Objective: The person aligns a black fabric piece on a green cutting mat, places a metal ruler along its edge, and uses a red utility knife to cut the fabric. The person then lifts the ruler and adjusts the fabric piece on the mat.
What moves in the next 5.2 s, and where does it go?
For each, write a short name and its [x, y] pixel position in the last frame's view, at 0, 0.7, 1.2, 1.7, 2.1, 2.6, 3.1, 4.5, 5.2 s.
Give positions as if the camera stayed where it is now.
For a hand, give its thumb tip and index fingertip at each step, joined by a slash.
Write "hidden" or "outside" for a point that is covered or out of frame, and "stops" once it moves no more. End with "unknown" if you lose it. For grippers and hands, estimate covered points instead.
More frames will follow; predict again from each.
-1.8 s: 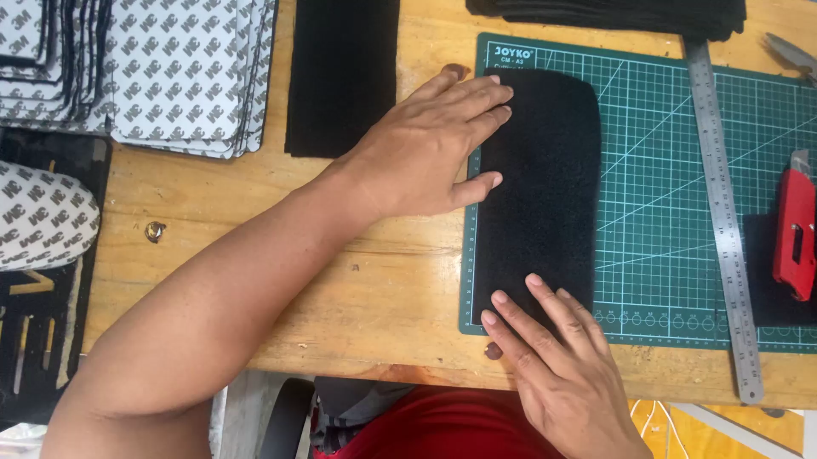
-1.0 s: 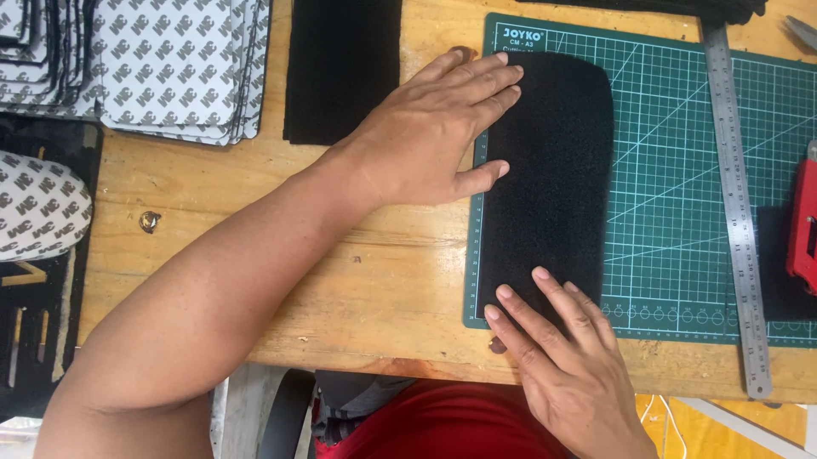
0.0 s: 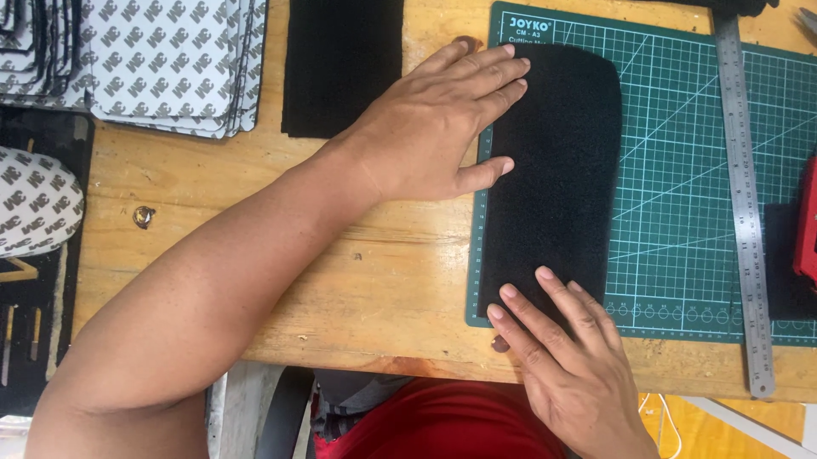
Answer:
black fabric piece: [553, 182] [552, 183] [552, 183] [552, 183] [555, 184] [561, 188] [563, 212] [553, 187] [549, 190]
left hand: [508, 168]/[524, 84] [485, 116]/[531, 79] [510, 156]/[522, 95] [504, 122]/[516, 95] [565, 157]/[516, 101] [551, 144]/[598, 88] [584, 157]/[592, 106] [533, 89]/[604, 71] [580, 45]/[590, 31]

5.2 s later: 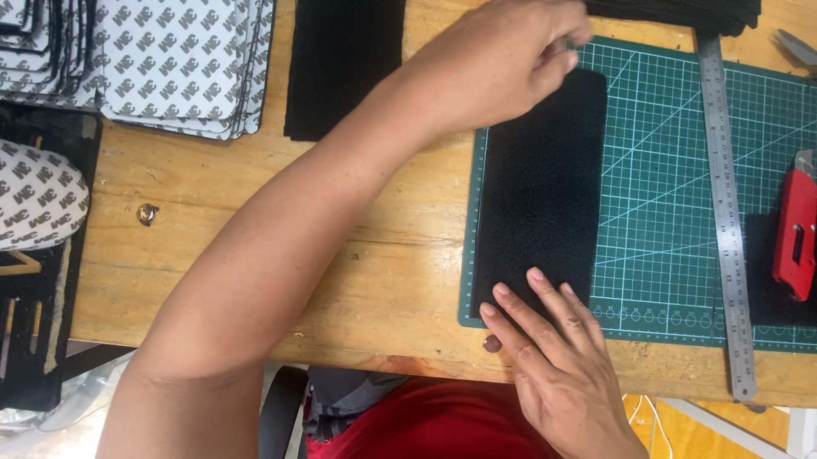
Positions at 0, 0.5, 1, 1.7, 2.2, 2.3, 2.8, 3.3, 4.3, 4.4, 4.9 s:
left hand: [570, 61]/[580, 48] [522, 118]/[511, 64] [510, 71]/[511, 59] [497, 68]/[503, 59] [485, 54]/[502, 54] [485, 57]/[501, 53] [483, 58]/[500, 57] [486, 57]/[504, 53] [490, 58]/[502, 55] [488, 57]/[498, 59] [497, 59]/[503, 55]

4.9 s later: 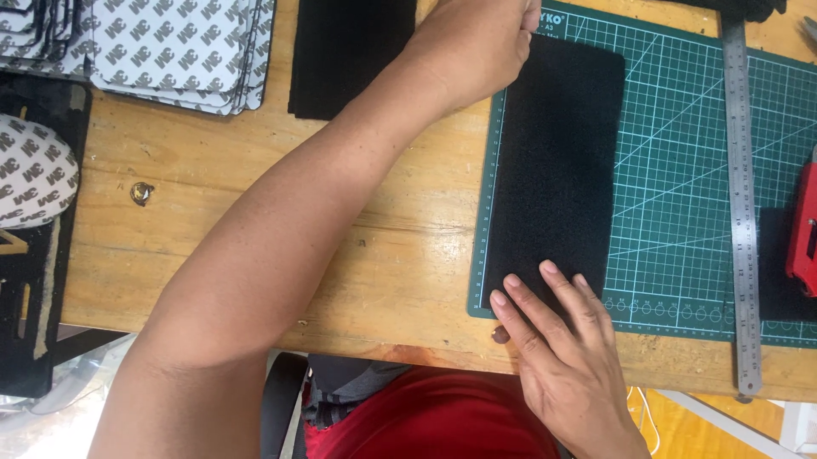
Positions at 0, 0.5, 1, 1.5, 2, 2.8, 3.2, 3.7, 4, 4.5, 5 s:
black fabric piece: [555, 177] [554, 177] [553, 178] [552, 177] [552, 178] [552, 178] [552, 178] [559, 185] [562, 187] [562, 195] [567, 191]
left hand: [514, 38]/[522, 34] [517, 35]/[522, 34] [516, 38]/[521, 36] [507, 36]/[517, 40] [500, 35]/[516, 33] [482, 45]/[522, 34] [528, 40]/[538, 49] [585, 103]/[544, 78] [588, 106]/[565, 69] [611, 152]/[576, 95] [610, 149]/[618, 83]

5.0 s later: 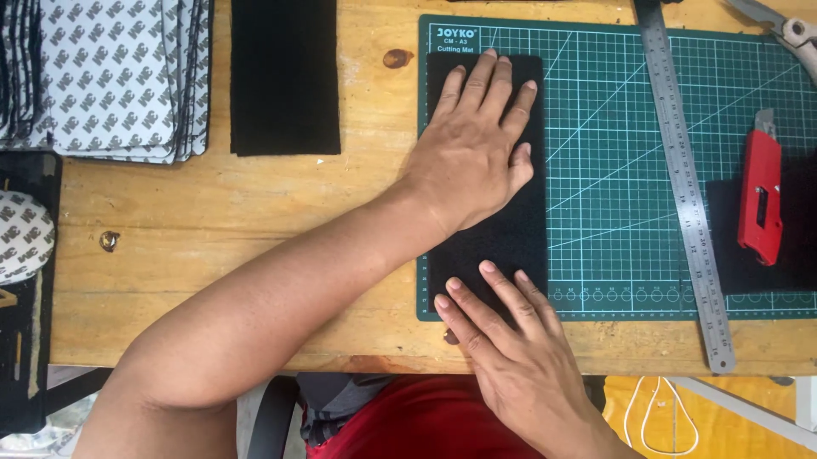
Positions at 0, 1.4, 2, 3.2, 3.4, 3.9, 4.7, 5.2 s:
metal ruler: [683, 179] [683, 179] [676, 196] [668, 226] [670, 225] [666, 202] stops
right hand: [464, 339]/[437, 300] [673, 329]/[707, 293] [701, 363]/[693, 324] [700, 406]/[688, 403] [708, 389]/[693, 401] [717, 357]/[722, 366] [456, 348]/[446, 299] [457, 349]/[446, 298]

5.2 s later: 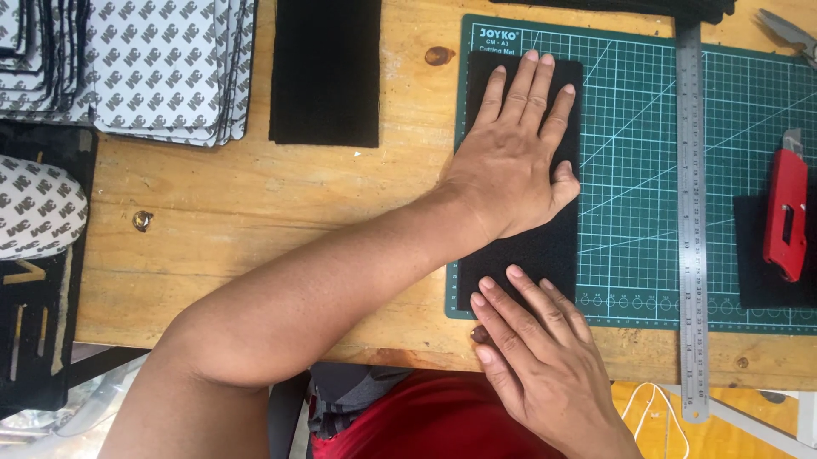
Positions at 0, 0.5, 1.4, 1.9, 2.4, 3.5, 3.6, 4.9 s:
black fabric piece: [522, 187] [522, 186] [521, 185] [522, 185] [525, 184] [539, 215] [528, 211] [518, 213]
left hand: [571, 165]/[570, 87] [571, 162]/[569, 86] [571, 160]/[569, 85] [572, 161]/[569, 86] [575, 158]/[539, 89] [565, 177]/[560, 146] [568, 185]/[569, 160] [548, 193]/[563, 139]
right hand: [481, 348]/[473, 298] [480, 347]/[471, 297] [480, 347]/[469, 298] [481, 346]/[471, 298] [502, 348]/[506, 296] [573, 322]/[604, 270] [547, 353]/[558, 302] [521, 357]/[527, 312]

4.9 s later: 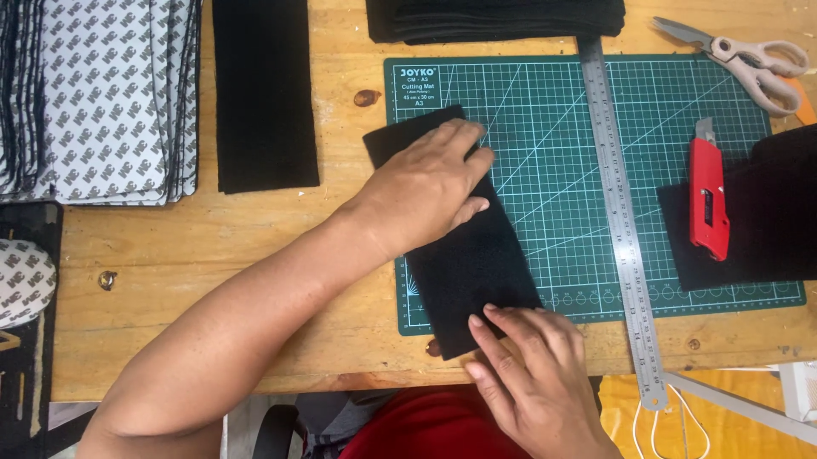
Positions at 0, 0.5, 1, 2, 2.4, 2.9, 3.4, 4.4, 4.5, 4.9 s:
black fabric piece: [454, 229] [463, 222] [460, 222] [465, 221] stops
metal ruler: [619, 217] [619, 217] [619, 217] [619, 217] [619, 217] [619, 217] [620, 226] [579, 272] [570, 264] [518, 264]
left hand: [482, 208]/[487, 157] [484, 198]/[475, 159] [485, 233]/[489, 195] [507, 207]/[493, 152] [520, 259]/[524, 170] [525, 241]/[515, 152] [525, 230]/[517, 150] [513, 203]/[519, 145] [514, 202]/[520, 144] [491, 198]/[512, 146]
right hand: [470, 365]/[471, 322] [485, 356]/[492, 315] [516, 335]/[534, 288] [483, 357]/[484, 318] [494, 361]/[494, 322] [617, 374]/[661, 340] [635, 397]/[674, 343] [596, 438]/[586, 436] [588, 437]/[583, 440] [535, 427]/[531, 424]

